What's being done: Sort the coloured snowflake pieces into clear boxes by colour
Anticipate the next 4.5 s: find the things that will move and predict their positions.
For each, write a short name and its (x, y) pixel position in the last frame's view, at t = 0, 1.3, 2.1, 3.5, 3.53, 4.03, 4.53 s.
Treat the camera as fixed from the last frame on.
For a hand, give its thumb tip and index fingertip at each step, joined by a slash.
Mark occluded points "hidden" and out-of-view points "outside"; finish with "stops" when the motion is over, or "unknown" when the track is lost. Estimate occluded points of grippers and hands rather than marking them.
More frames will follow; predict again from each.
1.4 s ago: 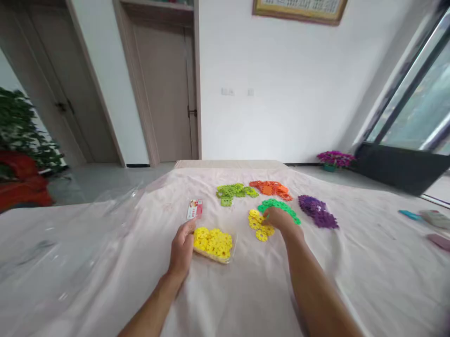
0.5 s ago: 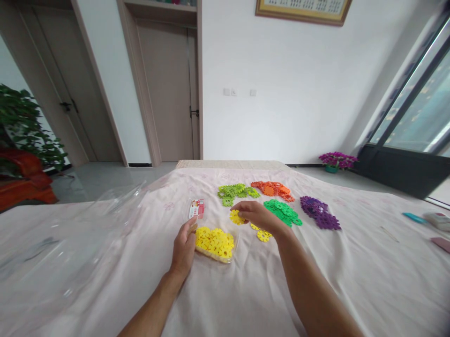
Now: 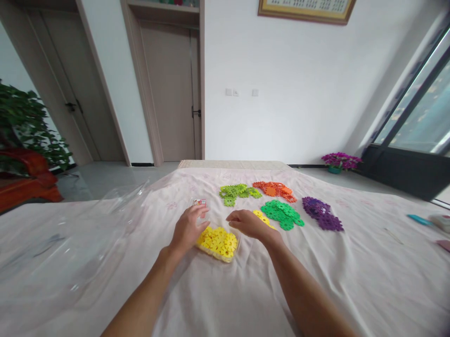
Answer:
yellow snowflake pieces: hidden (261, 218) (258, 218) (264, 220) (263, 220) (262, 220) (253, 208)
left hand: (206, 221)/(210, 211) (182, 214)/(180, 211) (201, 225)/(202, 212) (198, 231)/(202, 214) stops
right hand: (233, 223)/(227, 222) (264, 211)/(262, 214) (261, 211)/(260, 213) (267, 224)/(263, 217) (267, 224)/(263, 217) (266, 220)/(263, 218) (258, 209)/(249, 204)

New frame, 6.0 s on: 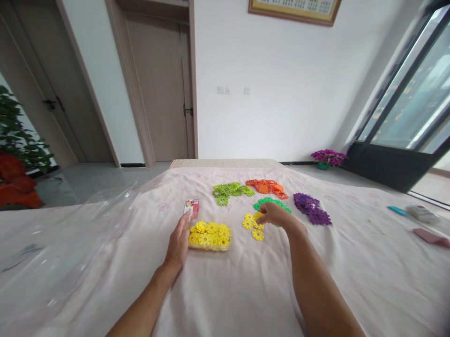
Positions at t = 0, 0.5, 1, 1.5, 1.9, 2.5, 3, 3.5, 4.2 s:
small bunch of yellow snowflake pieces: (256, 230) (256, 230) (256, 226) (257, 231) (247, 218) (248, 220) (247, 222) (224, 210) (219, 221)
left hand: (190, 228)/(191, 212) (191, 228)/(192, 213) (189, 229)/(192, 213) (189, 230)/(192, 213) (189, 230)/(192, 213) (189, 230)/(192, 213) (189, 230)/(192, 213) (182, 219)/(188, 213) (182, 218)/(177, 211)
right hand: (260, 222)/(262, 219) (244, 216)/(241, 211) (260, 230)/(259, 222) (262, 240)/(256, 231) (246, 222)/(246, 216) (248, 229)/(247, 210) (248, 230)/(247, 220) (225, 216)/(224, 209) (219, 218)/(218, 216)

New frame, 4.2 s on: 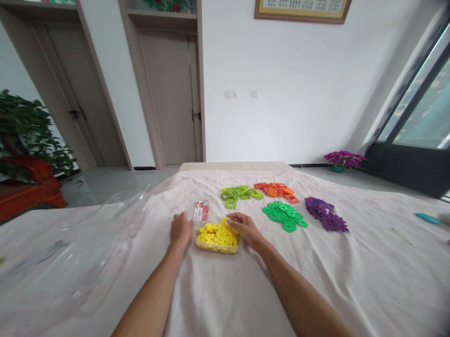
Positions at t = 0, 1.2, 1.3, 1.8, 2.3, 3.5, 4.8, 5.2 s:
clear plastic box with pink label: (217, 238) (217, 239) (215, 239) (217, 238) (217, 237) (218, 239) (192, 191) (192, 191)
right hand: (227, 221)/(226, 219) (234, 214)/(231, 223) (238, 211)/(231, 220) (239, 215)/(232, 213) (238, 222)/(231, 219) (234, 222)/(238, 228) (216, 216)/(214, 210) (231, 235)/(232, 224)

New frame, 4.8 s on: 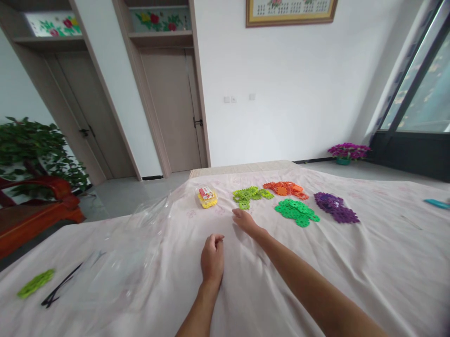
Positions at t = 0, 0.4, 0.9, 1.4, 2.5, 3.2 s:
left hand: (219, 241)/(223, 238) (222, 248)/(227, 243) (223, 251)/(229, 246) stops
right hand: (233, 218)/(231, 213) (250, 234)/(249, 224) (254, 235)/(251, 228) (256, 234)/(251, 227) stops

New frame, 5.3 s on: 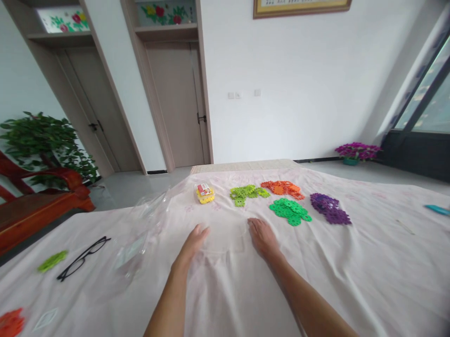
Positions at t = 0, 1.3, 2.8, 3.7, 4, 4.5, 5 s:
empty clear plastic box: (224, 239) (234, 226) (242, 235) stops
pile of green snowflake pieces: (290, 212) (290, 212) (290, 212) (290, 212) (290, 212) (286, 209) (282, 221)
right hand: (251, 224)/(247, 222) (268, 217)/(272, 212) (257, 221)/(253, 215) (256, 221)/(249, 218) (273, 213)/(275, 204) (282, 204)/(290, 199) (277, 219)/(277, 212)

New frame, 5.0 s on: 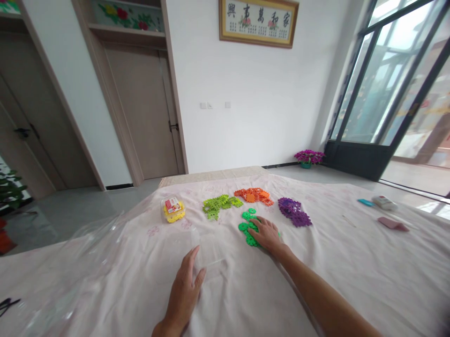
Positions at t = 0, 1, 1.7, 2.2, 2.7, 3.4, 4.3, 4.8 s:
pile of green snowflake pieces: (254, 230) (255, 240) (254, 240) (251, 241) (250, 241) (250, 241) (246, 241) (246, 241)
small bunch of green snowflake pieces: hidden hidden hidden hidden (262, 240) (263, 243) (253, 246) (254, 246)
left hand: (200, 268)/(199, 249) (200, 268)/(199, 249) (199, 268)/(198, 249) (200, 270)/(204, 259) (199, 270)/(205, 266) stops
right hand: (249, 230)/(250, 221) (247, 218)/(248, 221) (252, 221)/(249, 221) (260, 226)/(255, 222) (256, 237)/(257, 231) (261, 242)/(259, 235) (255, 255)/(250, 244) (255, 253)/(251, 244)

